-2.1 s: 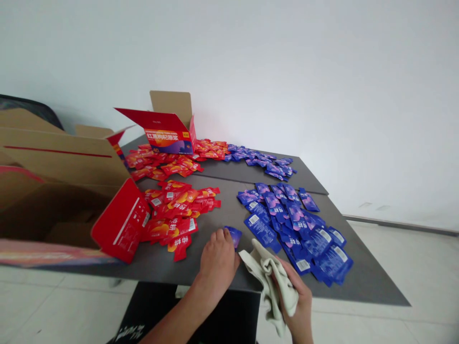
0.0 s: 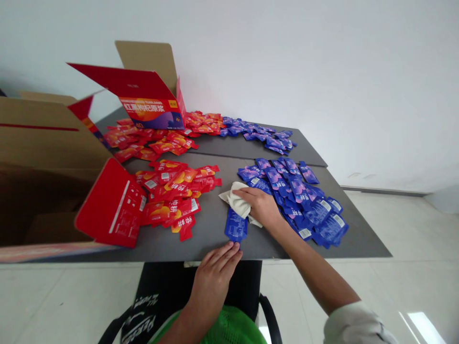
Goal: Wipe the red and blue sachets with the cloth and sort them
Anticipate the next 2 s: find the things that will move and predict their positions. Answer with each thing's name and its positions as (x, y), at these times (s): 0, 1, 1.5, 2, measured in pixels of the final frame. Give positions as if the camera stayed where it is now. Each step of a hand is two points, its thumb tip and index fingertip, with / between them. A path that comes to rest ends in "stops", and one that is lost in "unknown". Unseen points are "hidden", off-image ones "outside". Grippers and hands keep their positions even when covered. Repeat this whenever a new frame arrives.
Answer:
white cloth: (239, 201) (257, 234) (283, 267) (286, 268)
blue sachet: (236, 226) (237, 221) (240, 216) (246, 208)
left hand: (232, 261)/(243, 254) (238, 243)/(238, 232) (243, 225)/(234, 211) (246, 199)/(245, 211)
right hand: (244, 203)/(233, 192) (262, 234)/(259, 218) (286, 259)/(285, 245) (287, 263)/(287, 249)

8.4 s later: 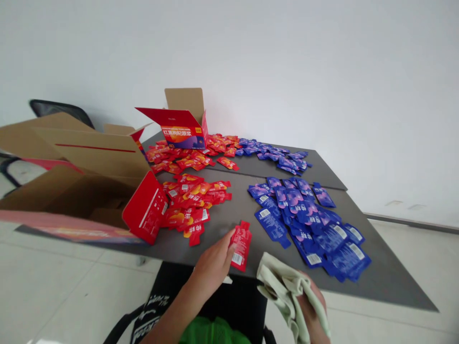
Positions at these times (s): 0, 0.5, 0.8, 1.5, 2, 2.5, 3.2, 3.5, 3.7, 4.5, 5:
white cloth: (287, 291) (278, 266) (234, 256) (236, 244) (236, 253) (234, 265) (239, 248) (243, 238) (233, 260) (242, 228) (240, 238)
red sachet: (240, 246) (239, 246) (243, 232) (232, 261) (241, 226) (240, 234) (229, 257) (235, 254) (242, 231) (237, 251) (235, 257)
left hand: (233, 246)/(237, 232) (242, 288)/(249, 279) (234, 283)/(243, 281) (231, 281)/(241, 278) (230, 280)/(239, 279) (229, 279)/(235, 284) (229, 279)/(237, 283) (229, 278)/(237, 283) (229, 278)/(235, 286) stops
right hand: (292, 287)/(286, 275) (280, 268)/(279, 249) (237, 261)/(227, 251) (241, 247)/(230, 237) (241, 259)/(230, 247) (240, 267)/(228, 253) (241, 254)/(231, 241) (247, 241)/(238, 226) (239, 266)/(226, 253) (248, 231)/(237, 220) (245, 242)/(234, 229)

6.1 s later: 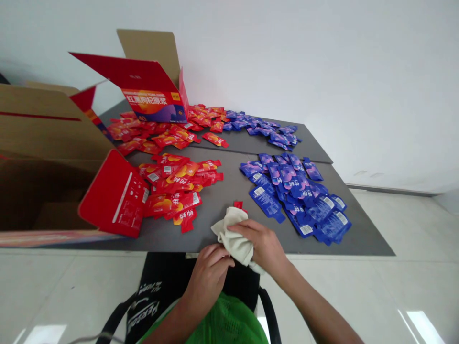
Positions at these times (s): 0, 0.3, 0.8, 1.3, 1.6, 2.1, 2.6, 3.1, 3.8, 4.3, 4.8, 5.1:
white cloth: (235, 236) (244, 211) (238, 204) (239, 230) (243, 209) (238, 212) (280, 248) (282, 250) (283, 253) (241, 234) (242, 232) (242, 210)
red sachet: (238, 206) (234, 231) (235, 229) (227, 239) (235, 231) (235, 234) (240, 227) (236, 222) (244, 220) (244, 205) (244, 203) (237, 226)
left hand: (226, 259)/(235, 265) (227, 258)/(235, 265) (227, 257)/(235, 264) (228, 258)/(235, 265) (228, 257)/(236, 264) (228, 258)/(236, 265) (241, 221)/(239, 207) (245, 219)/(243, 198) (233, 256)/(244, 243) (236, 257)/(246, 253) (235, 254)/(246, 251) (234, 253)/(246, 250)
right hand: (240, 241)/(227, 228) (248, 211)/(238, 198) (245, 206)/(233, 195) (242, 237)/(230, 224) (246, 211)/(236, 198) (244, 214)/(232, 202) (285, 246)/(285, 230) unknown

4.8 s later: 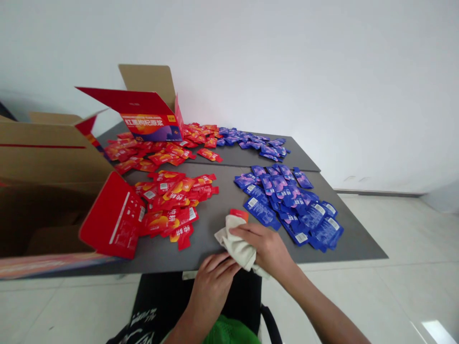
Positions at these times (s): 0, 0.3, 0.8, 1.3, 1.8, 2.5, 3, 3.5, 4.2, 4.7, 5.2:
white cloth: (239, 245) (238, 222) (237, 235) (237, 252) (244, 246) (237, 252) (241, 253) (242, 222) (240, 215) (236, 220) (274, 258)
red sachet: (239, 216) (234, 240) (232, 249) (236, 218) (236, 217) (236, 219) (236, 219) (233, 236) (234, 233) (232, 239) (236, 227)
left hand: (234, 268)/(244, 265) (232, 268)/(244, 264) (232, 266)/(244, 266) (237, 266)/(243, 267) (236, 266)/(243, 266) (233, 268)/(242, 268) (233, 267)/(243, 269) (231, 267)/(243, 265) (231, 267)/(243, 265) (230, 268)/(244, 265) (235, 232)/(235, 219)
right hand: (243, 242)/(232, 229) (243, 224)/(230, 214) (242, 238)/(228, 226) (248, 251)/(229, 239) (248, 241)/(234, 226) (248, 249)/(229, 239) (248, 249)/(232, 234) (246, 222)/(234, 209) (244, 218)/(233, 205) (241, 221)/(229, 210) (272, 250)/(271, 235)

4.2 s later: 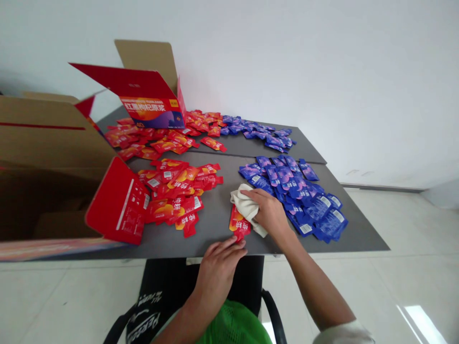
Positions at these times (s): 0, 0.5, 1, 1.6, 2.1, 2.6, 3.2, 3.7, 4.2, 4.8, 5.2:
white cloth: (246, 204) (241, 210) (280, 247) (286, 255) (285, 260) (281, 256) (262, 236) (241, 207) (281, 213) (274, 225) (274, 225)
red sachet: (240, 222) (238, 228) (242, 216) (239, 214) (235, 217) (240, 221) (234, 226) (247, 188) (244, 198) stops
left hand: (236, 254)/(249, 252) (235, 255)/(249, 252) (241, 221)/(241, 209) (246, 208)/(242, 205) (231, 235)/(242, 220) (231, 230)/(234, 216) (232, 266)/(241, 256) (234, 258)/(242, 249) (245, 223)/(248, 211) (243, 219)/(245, 213) (243, 214)/(243, 216)
right hand: (250, 207)/(239, 195) (247, 211)/(235, 199) (279, 240)/(278, 225) (293, 252)/(287, 239) (288, 253)/(285, 241) (286, 251)/(284, 239) (264, 240)/(260, 224) (247, 210)/(234, 198) (287, 205)/(289, 196) (280, 219)/(281, 208) (281, 219)/(282, 207)

